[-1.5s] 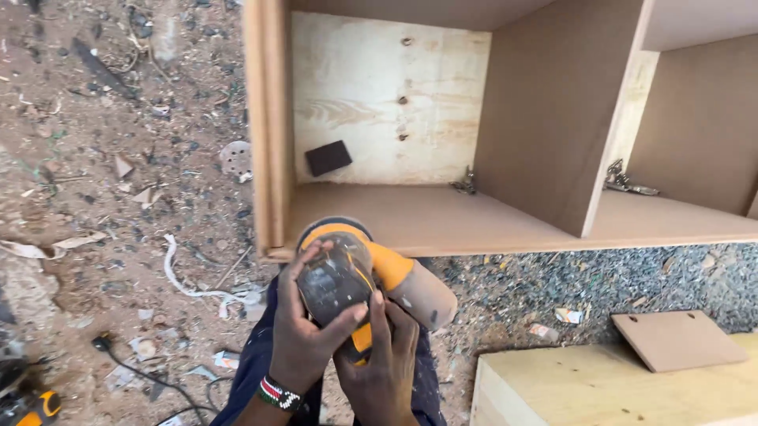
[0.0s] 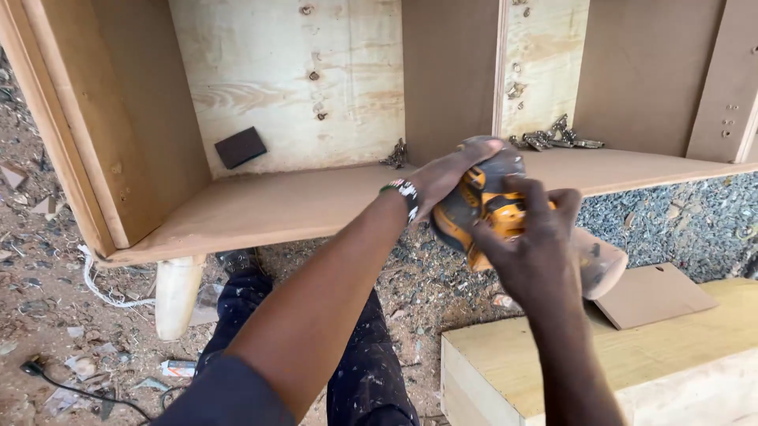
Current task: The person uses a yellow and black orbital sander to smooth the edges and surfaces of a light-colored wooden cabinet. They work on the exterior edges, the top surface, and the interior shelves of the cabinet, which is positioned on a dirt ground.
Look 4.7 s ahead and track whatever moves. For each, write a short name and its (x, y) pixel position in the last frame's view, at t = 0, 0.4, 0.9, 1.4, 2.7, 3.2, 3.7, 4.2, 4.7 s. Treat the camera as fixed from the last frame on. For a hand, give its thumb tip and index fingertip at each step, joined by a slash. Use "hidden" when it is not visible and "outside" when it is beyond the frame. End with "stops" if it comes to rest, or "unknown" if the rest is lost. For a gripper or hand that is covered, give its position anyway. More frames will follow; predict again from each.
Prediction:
yellow and black orbital sander: (495, 207) (364, 209) (265, 256) (513, 242) (316, 274) (505, 246) (425, 262) (474, 247) (228, 235)
left hand: (516, 148)/(517, 154) (373, 134)/(383, 147) (242, 240)/(261, 219) (525, 297)/(530, 254) (319, 306)/(300, 277) (528, 275)/(499, 249) (461, 304)/(419, 261) (497, 257)/(471, 221) (200, 219)/(222, 201)
right hand: (477, 228)/(510, 183) (341, 233)/(366, 183) (248, 327)/(292, 252) (462, 278)/(504, 259) (328, 292)/(345, 272) (505, 268)/(526, 246) (423, 305)/(455, 267) (470, 294)/(533, 232) (216, 278)/(232, 175)

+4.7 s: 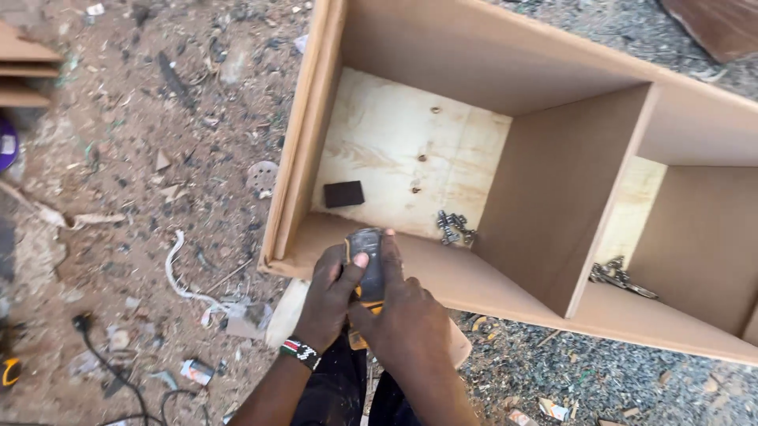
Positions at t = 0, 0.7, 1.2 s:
yellow and black orbital sander: (372, 275) (497, 315) (473, 309)
left hand: (362, 257)/(370, 246) (516, 317)/(492, 319) (420, 266)/(401, 243)
right hand: (354, 306)/(389, 230) (479, 341)/(509, 280) (452, 336)/(481, 276)

